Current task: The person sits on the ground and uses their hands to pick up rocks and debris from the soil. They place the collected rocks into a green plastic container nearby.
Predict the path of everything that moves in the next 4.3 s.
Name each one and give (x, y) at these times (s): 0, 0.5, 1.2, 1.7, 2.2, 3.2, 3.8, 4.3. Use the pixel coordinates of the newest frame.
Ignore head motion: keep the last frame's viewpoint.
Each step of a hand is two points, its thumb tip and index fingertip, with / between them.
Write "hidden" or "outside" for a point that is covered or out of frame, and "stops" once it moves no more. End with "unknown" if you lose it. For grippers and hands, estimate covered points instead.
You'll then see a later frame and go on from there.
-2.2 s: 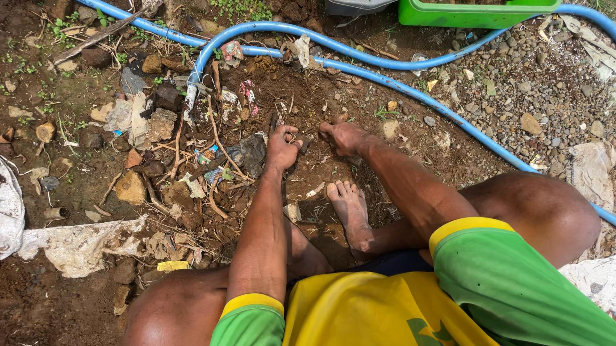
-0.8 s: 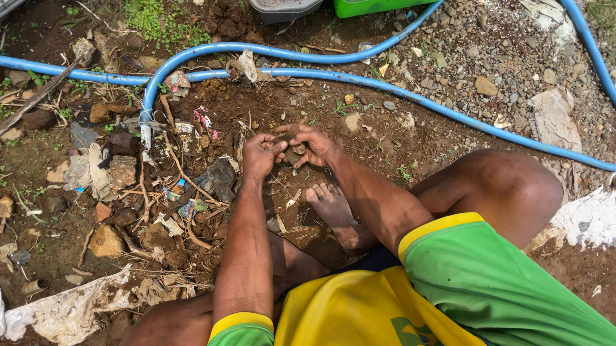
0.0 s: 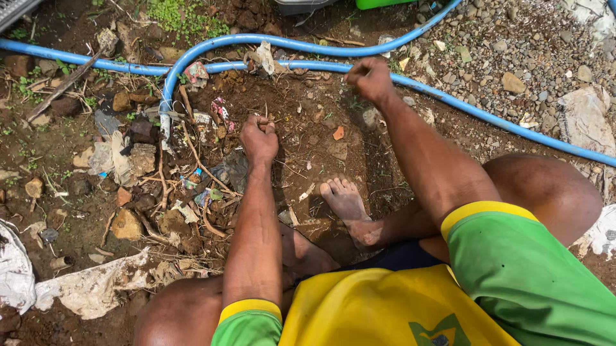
bunch of twigs and litter: (197, 173) (197, 173) (173, 204) (211, 144) (210, 134) (197, 111) (181, 136) (202, 137)
left hand: (271, 125)/(266, 121) (210, 148)/(201, 136) (179, 256)/(151, 297) (185, 218)/(176, 217) (188, 218)/(177, 208) (142, 194)/(125, 189) (226, 225)/(217, 211) (201, 191)/(182, 180)
right hand: (352, 79)/(350, 79) (316, 152)/(306, 127) (202, 210)/(178, 207) (226, 141)/(205, 126) (216, 144)/(234, 104) (186, 114)/(184, 106) (202, 147)/(186, 126) (199, 158)/(211, 130)

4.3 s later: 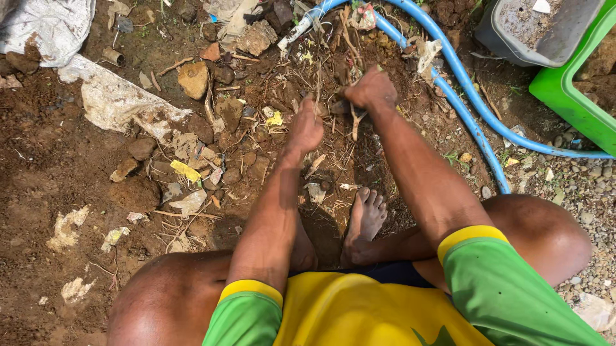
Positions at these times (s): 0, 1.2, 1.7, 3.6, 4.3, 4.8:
bunch of twigs and litter: (353, 77) (359, 85) (403, 76) hidden hidden hidden
left hand: (315, 118)/(308, 94) (339, 131)/(333, 105) (330, 88)/(323, 80) (332, 65)/(300, 37) (335, 65)/(303, 36) (336, 65)/(305, 40)
right hand: (340, 92)/(370, 81) (360, 124)/(372, 89) (399, 98)/(391, 81) outside outside outside

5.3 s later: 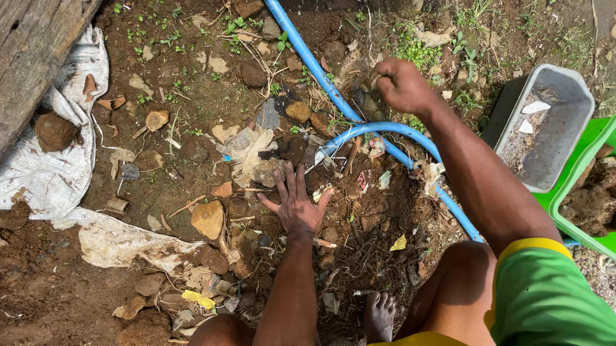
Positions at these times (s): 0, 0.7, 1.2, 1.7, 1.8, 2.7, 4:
blue hose: (385, 126) (385, 126) (385, 126) (385, 126) (348, 139) (386, 163) (386, 163)
right hand: (388, 76)/(382, 86) (354, 103)/(357, 107) outside (348, 132)/(348, 131) (351, 137)/(347, 135) (330, 136)/(329, 141) (322, 165)/(321, 156)

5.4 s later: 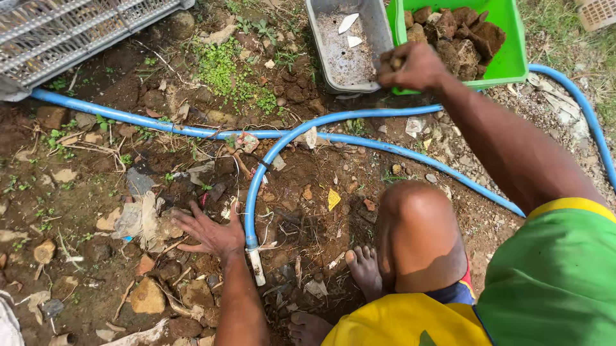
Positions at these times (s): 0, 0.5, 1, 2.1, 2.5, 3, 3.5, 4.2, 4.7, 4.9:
flat beige chunk: (168, 226) (168, 226) (168, 226) (175, 197) outside hidden hidden hidden hidden hidden
orange-tan rock: (147, 296) (147, 296) (147, 296) (147, 296) (147, 296) (147, 296) (147, 296) (109, 319) (98, 312) (98, 291)
left hand: (239, 202)/(189, 202) (178, 255)/(168, 247) (180, 278)/(149, 294) (186, 271)/(153, 286) (187, 272)/(156, 286) (182, 283)/(156, 286) (182, 283)/(156, 285) (182, 281)/(165, 282) (183, 277)/(167, 282) (183, 276)/(157, 282)
right hand: (385, 81)/(387, 69) (234, 133)/(223, 137) (171, 177)/(170, 176) (186, 195)/(175, 186) outside (91, 264)/(69, 254) (89, 239)/(64, 248) (131, 325)/(75, 320) (133, 314)/(88, 306) (128, 298)/(91, 293)

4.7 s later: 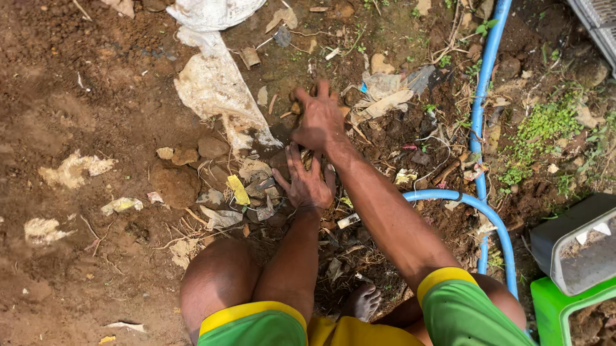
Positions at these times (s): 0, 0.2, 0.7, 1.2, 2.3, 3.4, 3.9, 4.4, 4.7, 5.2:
orange-tan rock: (300, 111) (332, 116) (592, 296) hidden hidden hidden hidden hidden hidden hidden
handful of brown rocks: hidden hidden hidden hidden (174, 120) (286, 172) (401, 163) (604, 236) outside hidden
left hand: (327, 169)/(314, 150) (331, 170)/(320, 146) (337, 158)/(325, 135) (321, 151)/(302, 130) (172, 180)/(145, 174) (201, 160)/(192, 150) (203, 133)/(207, 123) (239, 157)/(220, 145) (270, 142)/(244, 108) (359, 112)/(367, 93)
right hand: (300, 141)/(301, 97) (330, 145)/(327, 106) (601, 284)/outside unknown

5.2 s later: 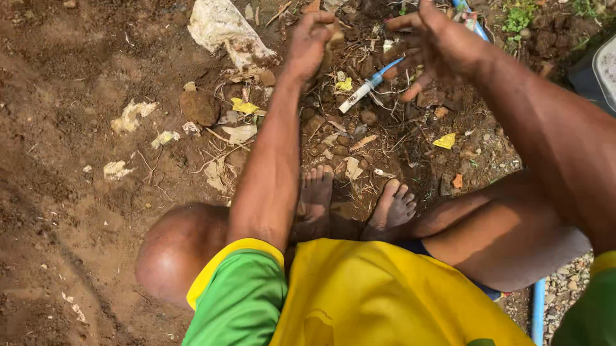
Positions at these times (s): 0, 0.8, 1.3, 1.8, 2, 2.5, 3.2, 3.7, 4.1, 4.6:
large round brown rock: (199, 107) (208, 101) (214, 100) (222, 75) (261, 39) (514, 174) (490, 173) (528, 206) outside outside
small tan and brown stones: hidden hidden hidden (311, 114) (370, 81) (610, 194) outside hidden hidden hidden
left hand: (331, 28)/(335, 12) (235, 99)/(201, 88) (234, 107)/(211, 91) (230, 69)/(208, 64) (240, 35)/(236, 15) (515, 133)/(553, 124) (501, 142)/(500, 146) (549, 202)/(546, 185) (444, 160)/(457, 142) (424, 128)/(429, 100)
right hand: (427, 4)/(397, 26) (301, 129)/(289, 122) (276, 141)/(294, 147) (312, 136)/(298, 115) (379, 110)/(361, 85) (593, 219)/(598, 160) outside (548, 214)/(548, 191) outside (583, 92)/(588, 83)

